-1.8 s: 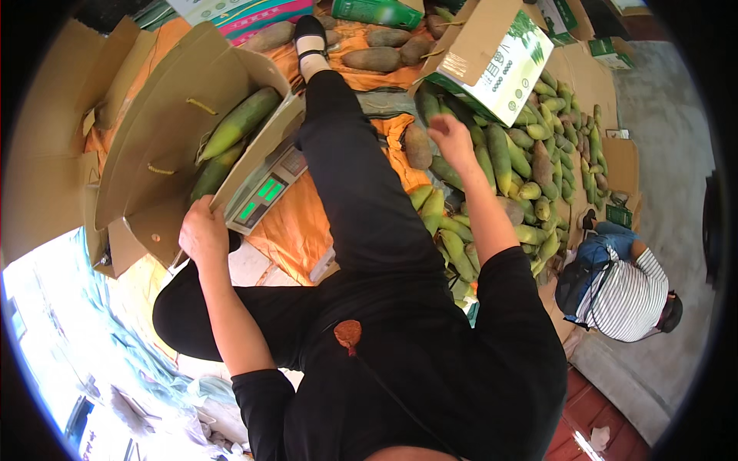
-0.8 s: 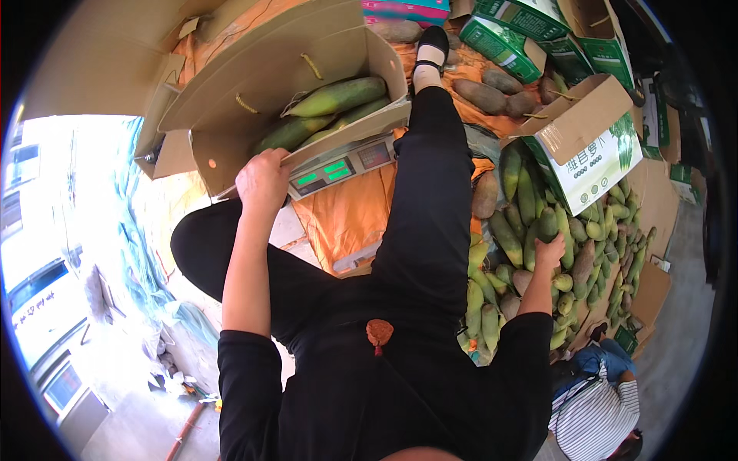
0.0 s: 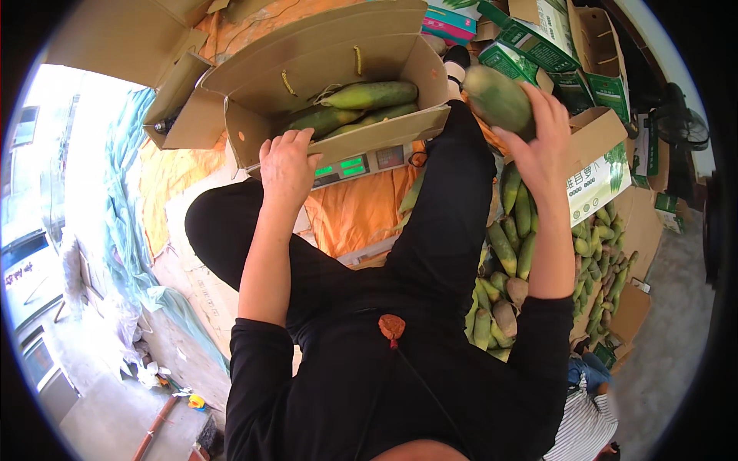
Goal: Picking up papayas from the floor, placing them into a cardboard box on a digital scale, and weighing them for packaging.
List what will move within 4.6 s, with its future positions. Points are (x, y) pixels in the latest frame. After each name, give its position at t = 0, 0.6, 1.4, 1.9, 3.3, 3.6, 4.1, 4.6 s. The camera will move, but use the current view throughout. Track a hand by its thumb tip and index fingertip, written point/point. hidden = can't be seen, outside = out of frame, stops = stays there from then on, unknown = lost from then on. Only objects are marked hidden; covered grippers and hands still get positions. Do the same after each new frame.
cardboard box with yellow handles: (329, 90) (327, 97) (343, 104) (339, 101) (325, 94) (328, 99) stops
dark green papaya: (499, 100) (390, 93) (375, 88) stops
yellow-green papaya: hidden hidden hidden hidden (342, 96) (370, 117) stops
left hand: (315, 156)/(309, 131) (315, 157)/(309, 138) (317, 142)/(304, 129) (314, 139)/(300, 130) (320, 145)/(308, 134) (314, 140)/(303, 132) (275, 118)/(274, 104) (226, 112)/(211, 106)
right hand: (502, 128)/(519, 85) (315, 100)/(305, 83) (496, 244)/(502, 237) (458, 263)/(476, 263) (367, 107)/(353, 74) (426, 64)/(430, 47) (453, 67)/(455, 59) (447, 67)/(450, 62)

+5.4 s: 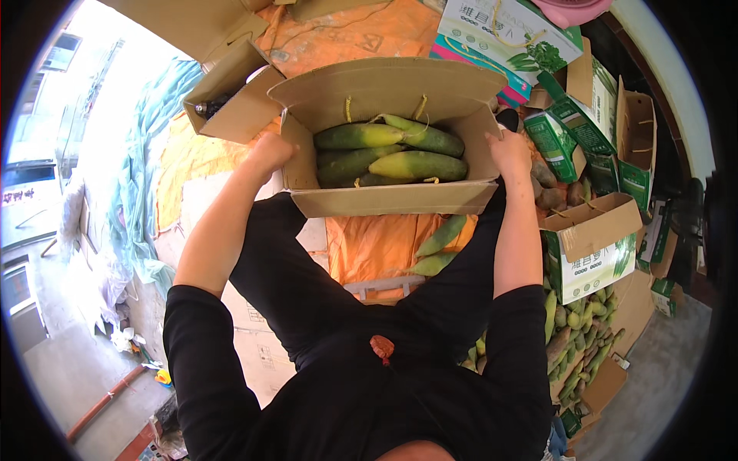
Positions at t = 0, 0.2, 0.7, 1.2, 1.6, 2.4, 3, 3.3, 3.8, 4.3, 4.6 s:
cardboard box with yellow handles: (390, 141) (393, 138) (394, 131) (299, 113) (185, 226) (239, 333) (260, 339) stops
cardboard box with yellow handles: (593, 245) (593, 245) (593, 245) (593, 245) (593, 245) (593, 245) (593, 245) (593, 245) (608, 253) (602, 249) (599, 251)
left hand: (297, 144)/(286, 150) (303, 145)/(294, 154) (287, 122)/(283, 123) (191, 134)/(193, 141) (152, 260)/(153, 263) (219, 345)/(216, 343) (169, 297)/(165, 292) (156, 279)/(152, 274) (145, 257)/(140, 250) (323, 134)/(329, 119) (373, 166)/(382, 154)
right hand: (488, 135)/(498, 137) (489, 137)/(494, 145) (495, 140)/(494, 146) (423, 75)/(427, 87) (263, 180)/(272, 180) (269, 319)/(279, 313) (202, 254)/(200, 243) (410, 114)/(409, 102) (562, 210)/(563, 205) (570, 236)/(571, 232) (576, 256)/(575, 255)

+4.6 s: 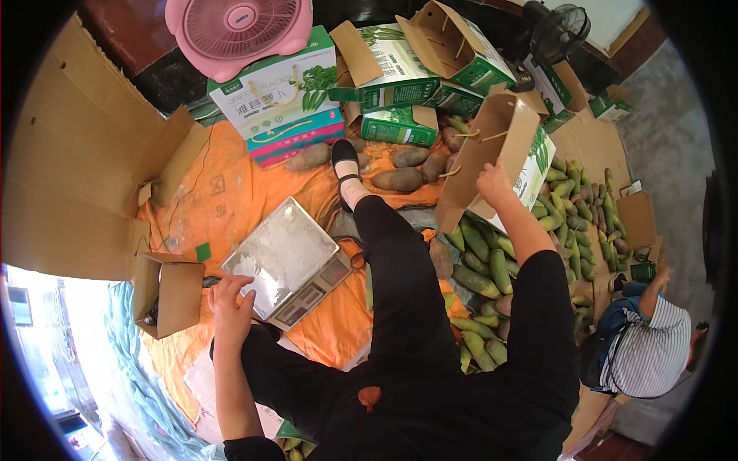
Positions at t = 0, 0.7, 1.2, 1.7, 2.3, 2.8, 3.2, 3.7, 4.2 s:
cardboard box with yellow handles: (498, 161) (398, 113) (242, 239) (251, 273) (268, 262) (263, 266) (264, 261) (255, 265) (261, 262)
yellow-green papaya: hidden hidden hidden hidden hidden hidden hidden (453, 257) (446, 191)
left hand: (250, 295)/(248, 283) (234, 300)/(229, 289) (170, 323)/(147, 316) (193, 315)/(182, 304) (226, 317)/(218, 299) (260, 314)/(250, 289) (260, 311)/(256, 302) (265, 307)/(261, 301) (263, 301)/(262, 291)
right hand: (485, 186)/(485, 186) (407, 142)/(410, 135) (236, 304)/(237, 301) (270, 302)/(267, 299) (439, 243)/(437, 236) (442, 314)/(445, 314) (431, 297)/(438, 298) (447, 270)/(458, 252) (440, 204)/(460, 164)

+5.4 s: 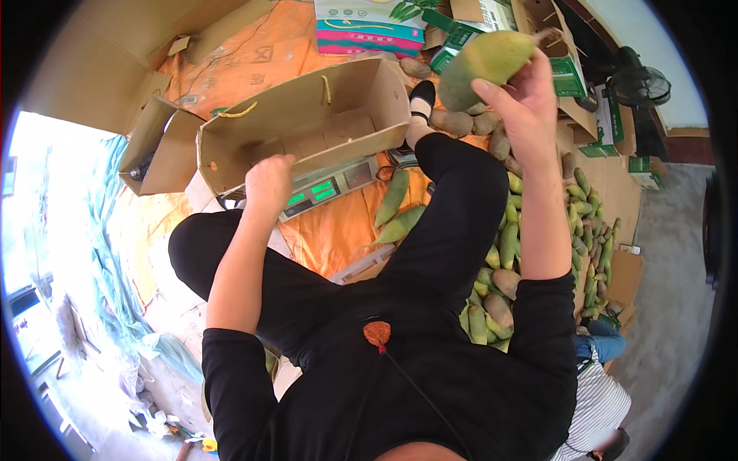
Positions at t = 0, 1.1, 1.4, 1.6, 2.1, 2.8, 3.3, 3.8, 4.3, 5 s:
cardboard box with yellow handles: (302, 129) (296, 138) (317, 125) (322, 123) (313, 121) (306, 126) (296, 123) (312, 124) (309, 123) (305, 128)
yellow-green papaya: (484, 67) (340, 141) stops
light green papaya with long tail: hidden hidden hidden hidden hidden (489, 144) (303, 135) (341, 145) stops
right hand: (478, 83)/(504, 40) (339, 101)/(324, 83) (464, 136)/(463, 123) (448, 206)/(451, 197) (428, 230)/(430, 216) (489, 172)/(501, 150) (339, 129)/(330, 113) (439, 106)/(441, 100) (422, 197)/(424, 191) (435, 208)/(440, 198)

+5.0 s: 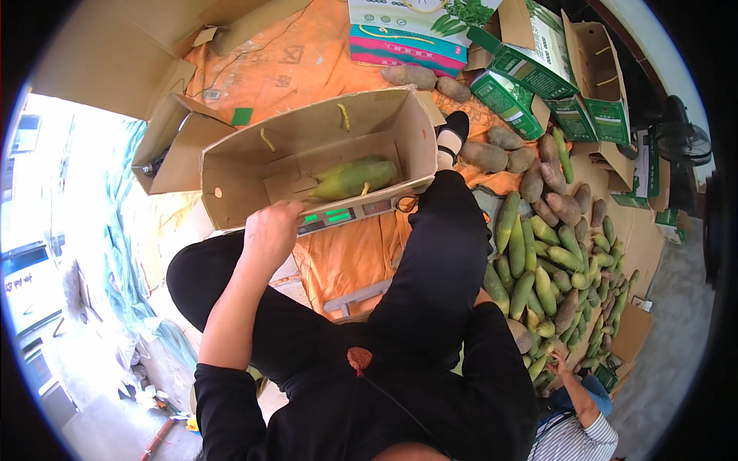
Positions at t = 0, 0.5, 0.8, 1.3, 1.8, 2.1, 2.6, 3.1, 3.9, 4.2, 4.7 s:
cardboard box with yellow handles: (317, 159) (314, 158) (315, 158) (301, 161) (323, 154) (323, 153) (322, 152) (318, 156) (315, 154) (301, 162) (326, 155)
slender green papaya: hidden (502, 204) (449, 123) (342, 143) (358, 144) stops
reddish-brown papaya: (482, 250) (482, 250) (482, 250) (482, 250) (482, 250) (476, 246) (475, 242) (500, 180) (276, 187) (296, 184) (296, 184)
right hand: (453, 244)/(461, 234) (496, 227)/(512, 209) (456, 160)/(473, 120) (363, 134)/(360, 115) (490, 234)/(495, 229) (473, 259)/(484, 256) (465, 252)/(488, 248) (496, 206)/(512, 172) (288, 200)/(281, 164) (277, 167)/(269, 134) (465, 223)/(473, 213)

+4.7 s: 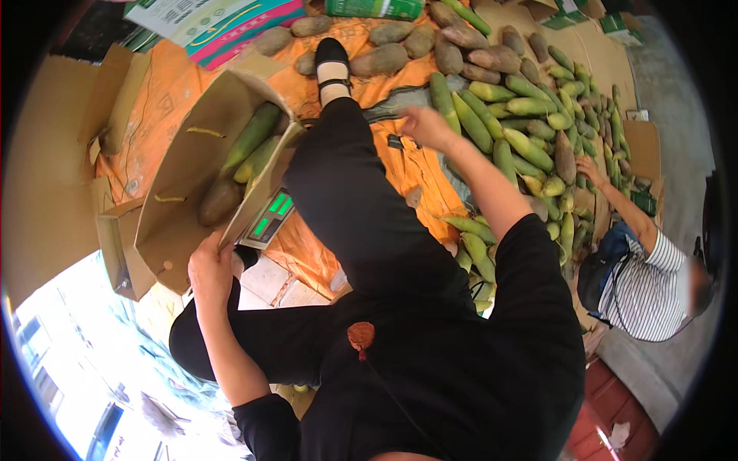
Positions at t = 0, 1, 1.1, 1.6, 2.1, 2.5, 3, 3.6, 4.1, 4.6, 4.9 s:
cardboard box with yellow handles: (216, 173) (211, 176) (211, 180) (199, 198) (209, 189) (213, 174) (214, 172) (211, 179) (211, 186) (214, 180) (211, 178)
grey-brown papaya: hidden hidden (428, 134) (219, 138) (211, 196) stops
green papaya with yellowish end: (472, 177) (472, 177) (472, 177) (472, 177) (472, 177) (473, 155) (465, 169) (441, 146) (244, 81) (187, 230) (219, 214)
right hand: (396, 134)/(400, 119) (422, 180)/(422, 158) (423, 154)/(427, 128) (223, 175)/(193, 135) (237, 142)/(223, 117) (453, 168)/(455, 152) (480, 183)/(479, 163) (452, 168)/(457, 143) (296, 99)/(263, 50) (200, 219)/(177, 201) (285, 99)/(277, 76)

